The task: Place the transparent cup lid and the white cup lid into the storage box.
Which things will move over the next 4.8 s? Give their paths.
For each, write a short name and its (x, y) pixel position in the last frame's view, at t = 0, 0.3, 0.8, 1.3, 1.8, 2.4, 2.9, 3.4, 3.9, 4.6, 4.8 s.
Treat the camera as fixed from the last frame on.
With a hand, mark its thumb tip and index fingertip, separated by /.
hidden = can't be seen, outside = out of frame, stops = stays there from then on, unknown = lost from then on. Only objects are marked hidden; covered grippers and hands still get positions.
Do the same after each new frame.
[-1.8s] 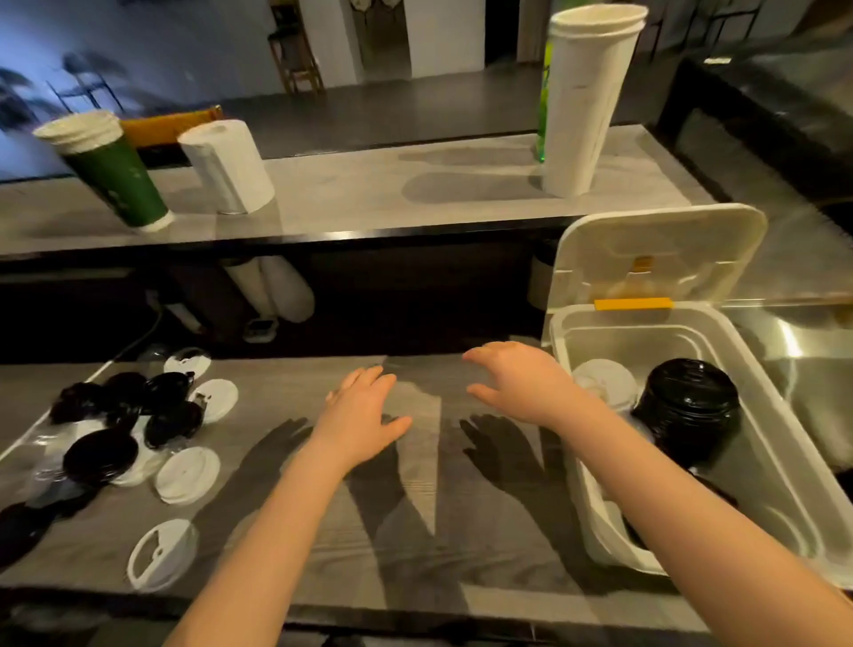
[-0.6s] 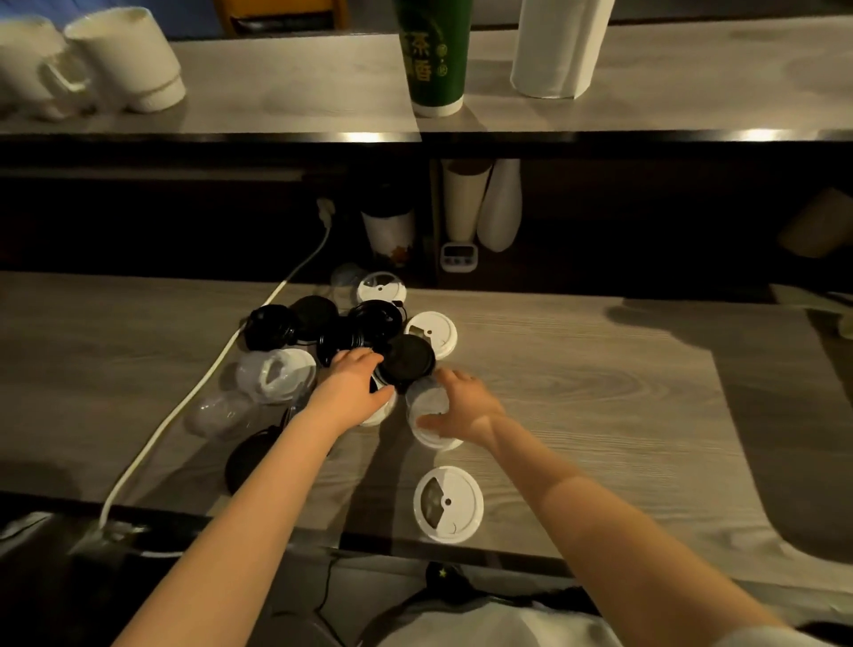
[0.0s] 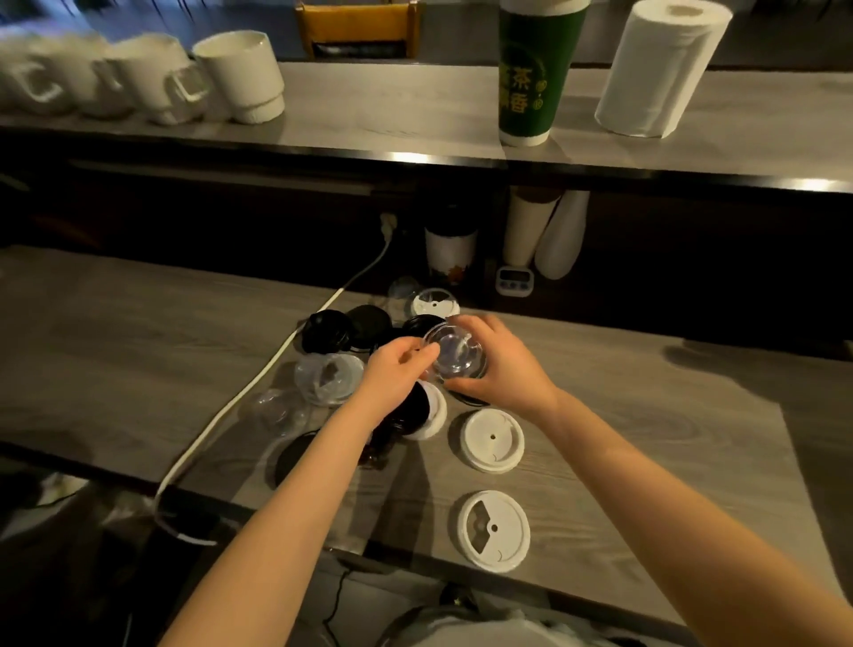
transparent cup lid: (454, 351) (428, 352) (461, 327) (513, 284) (499, 304) (472, 340) (454, 350) (597, 321) outside outside outside
transparent cup lid: (333, 378) (334, 375) (380, 323) (467, 299) (491, 313) (477, 345) (461, 354) (608, 332) outside outside outside
white cup lid: (492, 440) (492, 440) (492, 440) (492, 440) (492, 440) (492, 440) (488, 437) (669, 376) outside outside outside
left hand: (434, 344)/(432, 342) (361, 392)/(342, 390) (360, 319)/(363, 335) (438, 273)/(441, 293) (455, 284)/(468, 281) (451, 324)/(457, 327) (441, 337)/(444, 331) (577, 306)/(584, 294) outside outside outside
right hand: (441, 380)/(446, 319) (418, 378)/(427, 319) (447, 351)/(461, 298) (483, 325)/(498, 255) (476, 324)/(502, 268) (492, 351)/(502, 319) (479, 467)/(489, 403) (639, 400)/(685, 341) outside outside outside

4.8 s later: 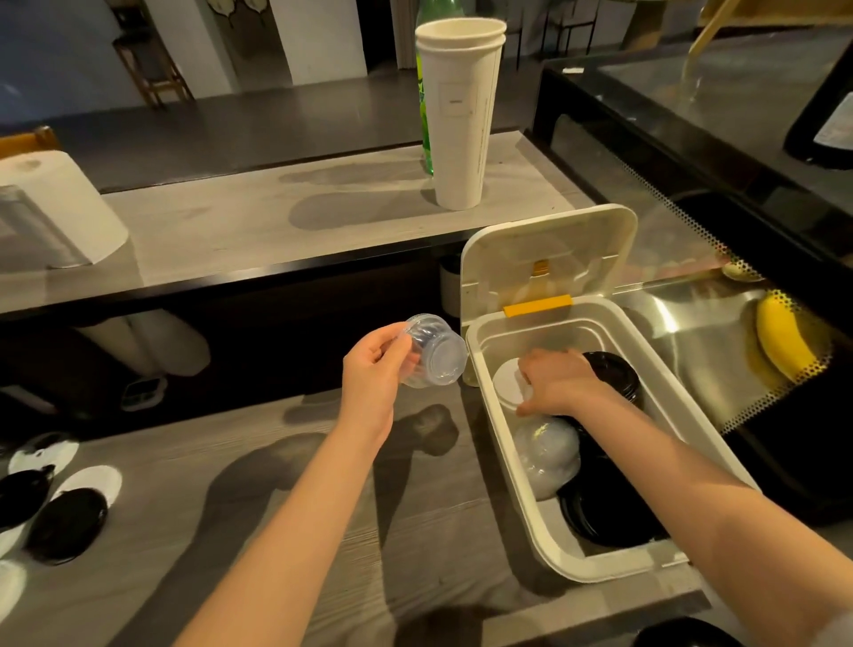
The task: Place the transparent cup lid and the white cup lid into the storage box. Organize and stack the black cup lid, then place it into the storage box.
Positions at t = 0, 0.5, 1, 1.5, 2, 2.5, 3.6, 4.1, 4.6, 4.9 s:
transparent cup lid: (429, 348) (478, 349) (555, 427) (551, 450) hidden hidden hidden hidden hidden hidden
transparent cup lid: (437, 354) (483, 344) (557, 420) (553, 445) stops
black cup lid with strap: (67, 524) (67, 524) (67, 524) (67, 524) (67, 524) (67, 524) (61, 526) (47, 496) (95, 443) (254, 423)
glossy black cup lid: outside outside outside outside outside outside outside outside outside (142, 436)
left hand: (407, 336)/(417, 326) (455, 331)/(468, 328) (506, 406)/(504, 370) (505, 409)/(501, 371) (496, 405)/(489, 356) (297, 444)/(285, 403) outside outside (36, 501)/outside (180, 465)/(148, 385)
right hand: (511, 407)/(523, 375) (499, 374)/(499, 294) (550, 446)/(558, 384) (563, 459)/(562, 418) (536, 436)/(542, 393) (344, 416)/(344, 374) (53, 529)/(112, 481) (58, 497)/(76, 475) (126, 437)/(142, 404) (278, 420)/(298, 384)

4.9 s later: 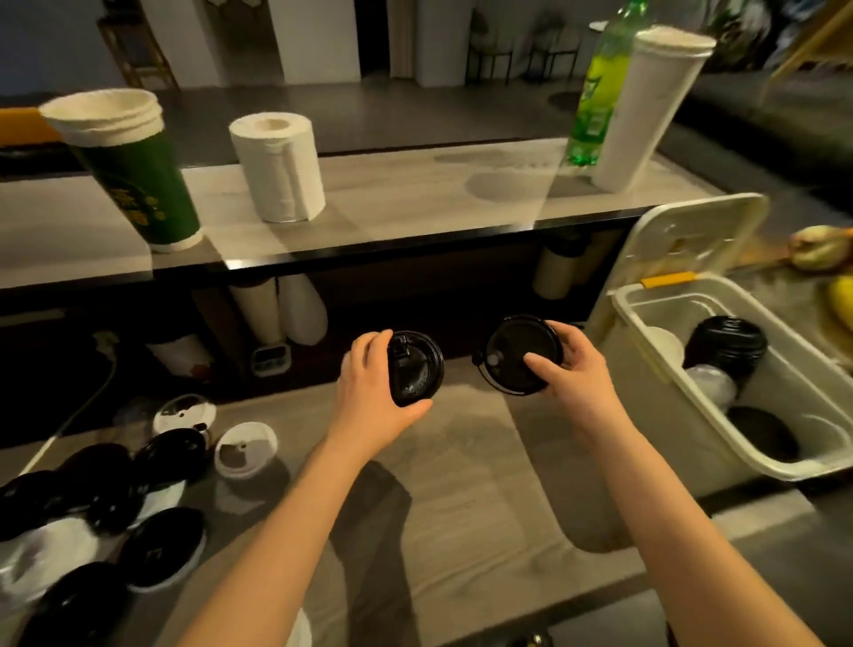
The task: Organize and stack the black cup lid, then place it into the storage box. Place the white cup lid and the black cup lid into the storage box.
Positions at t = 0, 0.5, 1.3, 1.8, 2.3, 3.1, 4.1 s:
black cup lid with strap: (521, 354) (721, 321) (770, 429) stops
glossy black cup lid: (411, 367) (604, 347) (698, 354) (720, 350) (724, 334) stops
white cup lid with opening: (299, 631) (299, 631) (299, 631) (299, 631) (299, 631) (299, 631) outside
left hand: (431, 397)/(390, 328) (611, 378)/(573, 304) (718, 386)/(686, 315) (747, 381)/(713, 290) (693, 358)/(660, 322) (590, 356)/(558, 322) (195, 555)/(159, 517)
right hand: (524, 356)/(536, 326) (714, 328)/(730, 294) (757, 425)/(739, 392) (771, 339)/(758, 307) (745, 319)/(738, 299) (643, 342)/(629, 308) outside/(246, 587)

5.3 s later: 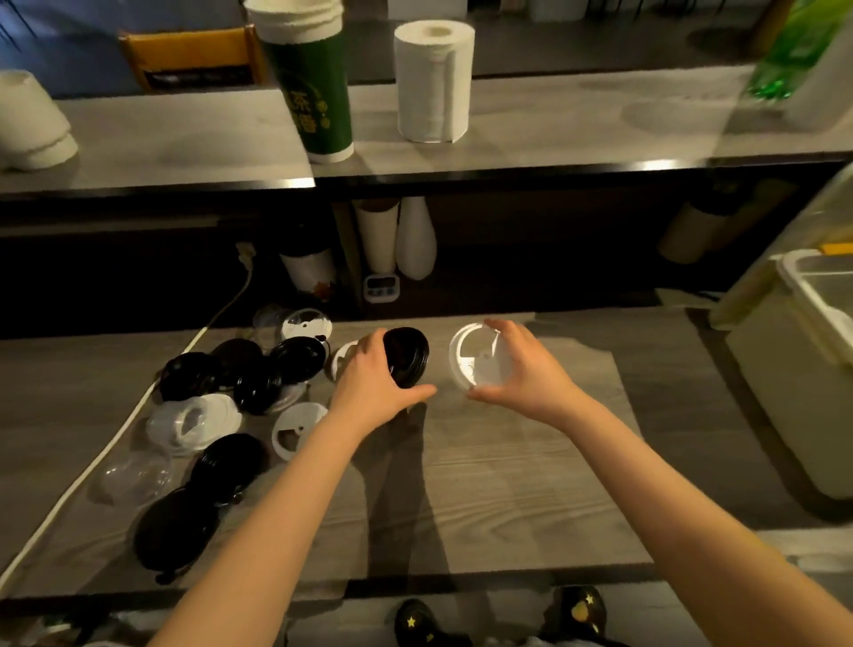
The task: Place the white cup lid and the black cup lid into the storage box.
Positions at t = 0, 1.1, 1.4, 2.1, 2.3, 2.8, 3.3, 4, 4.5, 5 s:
white cup lid with opening: (478, 358) (838, 318) (834, 322) (835, 324) (835, 325) (835, 325) (835, 325) (835, 325) (835, 325) hidden
black cup lid: (401, 356) (840, 288) (845, 285) outside outside outside outside outside outside hidden
left hand: (435, 386)/(383, 328) (811, 329)/(746, 256) (821, 325)/(755, 253) outside outside outside outside outside (619, 320)/(590, 293) (365, 388)/(336, 358)
right hand: (463, 391)/(484, 315) (824, 339)/(800, 284) (820, 348)/(813, 297) outside outside outside outside outside (695, 317)/(684, 278) (429, 364)/(423, 333)

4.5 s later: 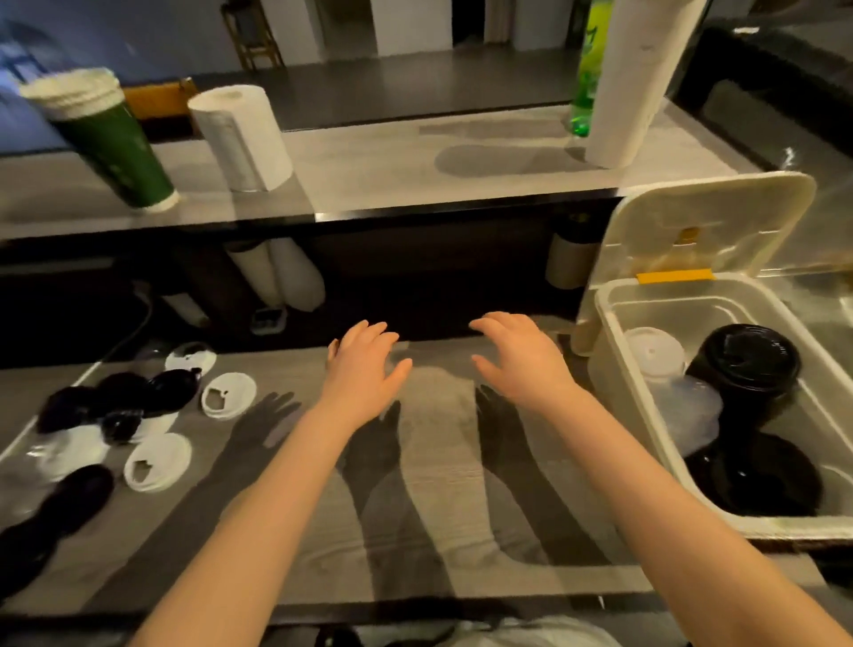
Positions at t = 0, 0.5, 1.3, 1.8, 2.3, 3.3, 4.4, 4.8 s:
white cup lid with opening: (228, 395) (228, 395) (223, 395) (198, 341) (112, 307) (121, 360) (86, 360) (135, 341)
white cup lid with opening: (157, 462) (156, 461) (154, 461) (139, 393) (108, 325) (108, 363) (78, 362) (125, 343)
black cup lid with strap: (173, 390) (173, 390) (173, 390) hidden hidden hidden (171, 400) (195, 340)
left hand: (407, 354)/(395, 328) (191, 422)/(176, 392) (162, 473)/(152, 435) (154, 413)/(134, 363) (131, 349)/(79, 280) (91, 367)/(94, 348) (75, 365)/(60, 359) (119, 348)/(108, 334)
right hand: (468, 351)/(468, 312) (248, 399)/(254, 367) (209, 416)/(233, 371) (191, 342)/(211, 324) (103, 303)/(118, 284) (126, 348)/(134, 346) (171, 404)/(175, 389) (197, 342)/(208, 305)

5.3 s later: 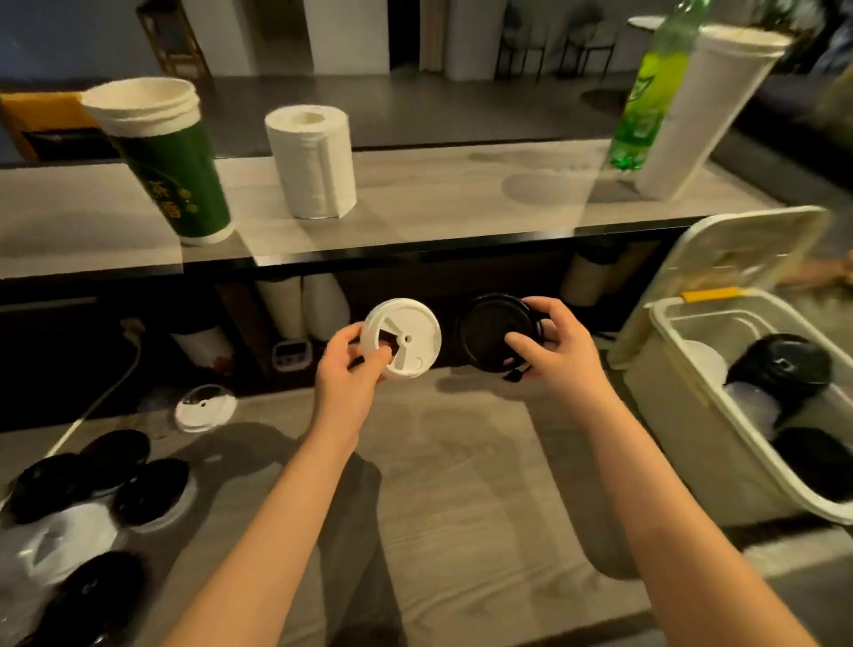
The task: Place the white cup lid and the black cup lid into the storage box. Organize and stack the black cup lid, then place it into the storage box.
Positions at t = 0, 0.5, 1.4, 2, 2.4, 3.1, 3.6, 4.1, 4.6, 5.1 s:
white cup lid with opening: (401, 337) (644, 313) (760, 347) (778, 336) (721, 326) (706, 359) (717, 364) (717, 364) hidden hidden
white cup lid with opening: (401, 340) (635, 317) (748, 350) (762, 344) (711, 332) (700, 363) hidden hidden hidden hidden
black cup lid with strap: (500, 334) (763, 317) (825, 458) (806, 466) (806, 466) (806, 466) (806, 466) (806, 466) hidden hidden
left hand: (386, 347)/(372, 322) (621, 318)/(602, 296) (730, 346)/(709, 332) (742, 307)/(733, 334) (702, 365)/(676, 321) (709, 371)/(676, 319) (644, 353)/(613, 313) (456, 389)/(419, 345) (176, 484)/(148, 450) (164, 502)/(129, 472)
right hand: (506, 335)/(517, 303) (778, 313)/(791, 284) (831, 424)/(819, 395) (766, 365)/(743, 295) (709, 349)/(703, 291) (706, 384)/(692, 330) (705, 339)/(699, 308) (514, 379)/(501, 326) (239, 468)/(247, 415) (210, 476)/(229, 428)

